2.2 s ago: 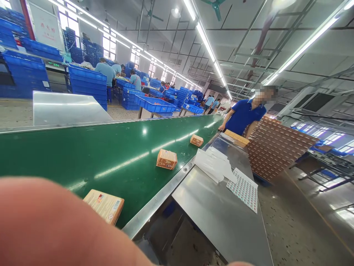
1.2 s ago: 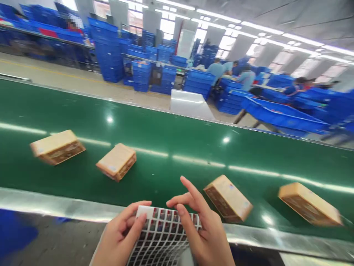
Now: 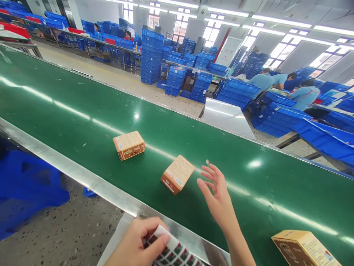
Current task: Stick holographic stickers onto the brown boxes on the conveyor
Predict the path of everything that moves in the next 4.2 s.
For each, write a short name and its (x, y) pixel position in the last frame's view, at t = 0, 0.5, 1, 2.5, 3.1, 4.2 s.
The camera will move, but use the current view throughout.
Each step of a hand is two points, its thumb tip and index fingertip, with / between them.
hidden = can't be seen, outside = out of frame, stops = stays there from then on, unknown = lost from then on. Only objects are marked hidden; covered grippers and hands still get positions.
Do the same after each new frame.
holographic sticker sheet: (174, 253) (167, 253) (159, 248) (210, 264) (192, 264) (179, 265)
brown printed box: (178, 174) (177, 189) (190, 198) (231, 220) outside outside
brown printed box: (129, 146) (129, 146) (129, 146) (129, 146) (129, 146) (189, 193)
small holographic sticker: (207, 162) (189, 153) (194, 186) (236, 204) (348, 260) (348, 260)
left hand: (170, 234)/(166, 249) (168, 242)/(176, 248) (177, 246)/(185, 252) (197, 242)/(198, 254) (189, 232)/(194, 246) outside
right hand: (200, 179)/(206, 166) (186, 171)/(188, 157) (195, 182)/(194, 191) (234, 209)/(230, 202) (199, 243)/(194, 227) (194, 191)/(201, 162)

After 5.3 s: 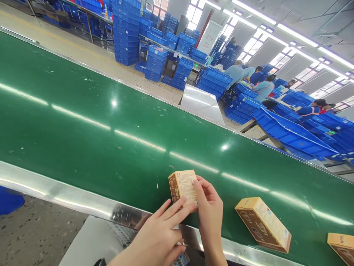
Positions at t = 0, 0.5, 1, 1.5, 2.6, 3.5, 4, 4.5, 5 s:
holographic sticker sheet: (133, 240) (135, 240) (149, 233) (148, 247) (143, 252) (143, 245) (143, 249) (141, 243) (143, 240)
brown printed box: (184, 190) (197, 195) (288, 235) stops
small holographic sticker: (194, 182) (205, 185) (205, 185) (205, 185) (205, 185) hidden hidden hidden hidden
left hand: (183, 247)/(178, 247) (182, 249)/(183, 253) (136, 199)/(139, 191) (146, 219)/(141, 230) (137, 230)/(138, 244) (136, 235)/(133, 249) (135, 236)/(129, 252) (136, 227)/(125, 244) (136, 222)/(130, 234)
right hand: (195, 179)/(192, 183) (214, 181)/(218, 181) (167, 228)/(164, 212) (160, 233)/(162, 226) (158, 232)/(161, 243) (165, 236)/(162, 244) (170, 235)/(167, 244) unknown

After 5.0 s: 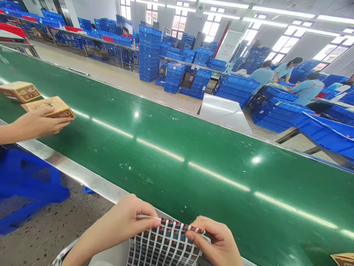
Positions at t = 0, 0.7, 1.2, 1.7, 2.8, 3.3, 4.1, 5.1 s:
holographic sticker sheet: (164, 242) (160, 246) (159, 249) (159, 247) (160, 243) (159, 238) (166, 235) hidden
left hand: (158, 223)/(153, 234) (161, 228)/(152, 241) (163, 226)/(153, 239) (161, 223)/(145, 235) (163, 227)/(156, 235) (160, 223)/(161, 212) (166, 216)/(163, 228) unknown
right hand: (186, 230)/(185, 240) (181, 231)/(180, 247) (179, 228)/(175, 234) (179, 226)/(176, 238) (181, 224)/(181, 241) (181, 217)/(180, 227) (185, 216)/(179, 211) unknown

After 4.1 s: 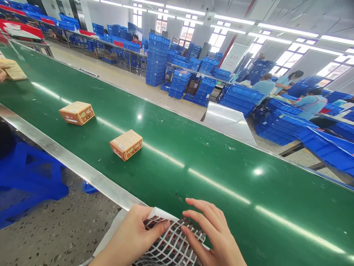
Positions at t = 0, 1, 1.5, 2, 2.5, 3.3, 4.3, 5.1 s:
holographic sticker sheet: (169, 242) hidden hidden hidden hidden outside (178, 257) (135, 244)
brown printed box: (126, 145) hidden hidden (170, 188) (183, 199) (203, 210) (242, 227) (242, 227)
brown printed box: (77, 113) (77, 113) (77, 113) (77, 113) (77, 113) (77, 113) (77, 113) (153, 155)
small holographic sticker: hidden hidden hidden (180, 178) (191, 190) (209, 199) (240, 216) hidden

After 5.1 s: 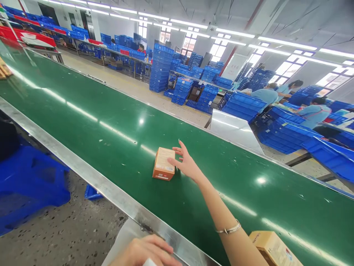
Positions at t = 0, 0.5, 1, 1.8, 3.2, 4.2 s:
holographic sticker sheet: (150, 263) (176, 259) outside outside outside outside
brown printed box: (164, 163) (174, 192) (185, 200) (202, 212) outside outside
small holographic sticker: (179, 140) (184, 168) (192, 187) hidden (254, 228) (254, 228)
left hand: outside (163, 250)/(175, 256) outside outside outside outside
right hand: (167, 160)/(175, 142) (183, 175)/(182, 172) (190, 187)/(191, 195) (212, 198)/(213, 198) outside outside

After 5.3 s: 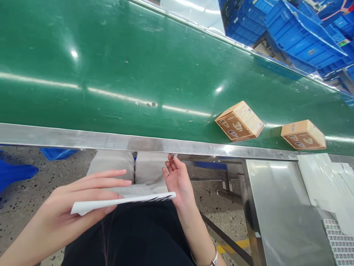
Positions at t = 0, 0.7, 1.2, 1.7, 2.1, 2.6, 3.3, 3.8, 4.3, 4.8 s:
holographic sticker sheet: (124, 199) (128, 201) (121, 211) (129, 199) (134, 190) (173, 188) (167, 194) (156, 186) (155, 178) (141, 176)
small holographic sticker: (175, 157) (181, 168) (219, 194) (222, 202) (162, 198) (166, 202) (156, 203) (158, 199) (156, 192) (192, 149)
left hand: (109, 197)/(123, 205) (115, 202)/(122, 206) (111, 208)/(118, 217) unknown
right hand: (174, 157)/(173, 156) (182, 169)/(181, 170) (208, 189)/(199, 195) (211, 199)/(204, 205) (157, 253)/(160, 203) (160, 256)/(166, 211) (154, 244)/(155, 205) (167, 203)/(163, 202) (159, 187)/(158, 196) (194, 158)/(191, 153)

